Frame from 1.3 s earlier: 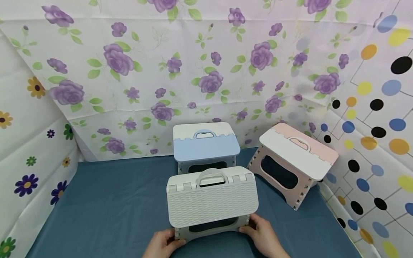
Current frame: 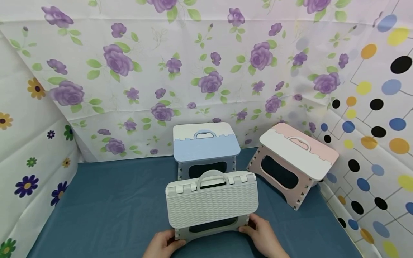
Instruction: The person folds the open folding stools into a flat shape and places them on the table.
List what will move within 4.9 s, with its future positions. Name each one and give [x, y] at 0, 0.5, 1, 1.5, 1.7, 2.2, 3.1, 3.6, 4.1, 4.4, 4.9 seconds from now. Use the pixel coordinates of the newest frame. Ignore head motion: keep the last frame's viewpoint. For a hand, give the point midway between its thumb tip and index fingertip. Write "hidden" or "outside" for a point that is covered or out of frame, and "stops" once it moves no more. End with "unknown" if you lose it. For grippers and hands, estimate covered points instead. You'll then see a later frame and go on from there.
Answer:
left hand: [185, 237] [185, 236] [183, 239] [184, 237] [184, 236] [185, 234] [184, 236] [178, 229] [183, 226] stops

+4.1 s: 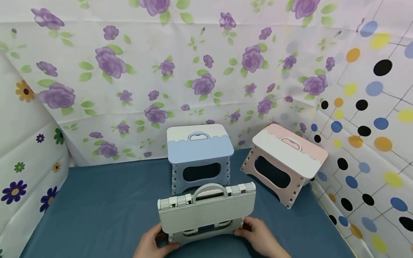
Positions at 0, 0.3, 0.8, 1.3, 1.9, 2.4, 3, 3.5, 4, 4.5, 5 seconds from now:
pale green folding stool: [206, 214] [207, 214] [207, 214] [207, 216] [207, 217] [207, 216] [204, 213] [188, 208] [165, 212] [140, 217] [126, 213]
left hand: [178, 229] [178, 228] [178, 230] [179, 232] [178, 236] [178, 236] [176, 235] [163, 231] [144, 236] [125, 242] [112, 246]
right hand: [230, 225] [231, 223] [233, 219] [233, 220] [231, 223] [230, 224] [228, 224] [220, 224] [203, 224] [186, 227] [175, 230]

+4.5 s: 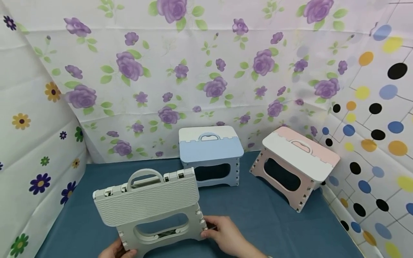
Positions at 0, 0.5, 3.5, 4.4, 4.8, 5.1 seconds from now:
pale green folding stool: [152, 213] [139, 209] [138, 208] [130, 205] [129, 200] [129, 198]
left hand: [138, 237] [126, 239] unknown
right hand: [196, 224] [186, 226] [166, 229] [157, 229] [154, 225] [153, 221]

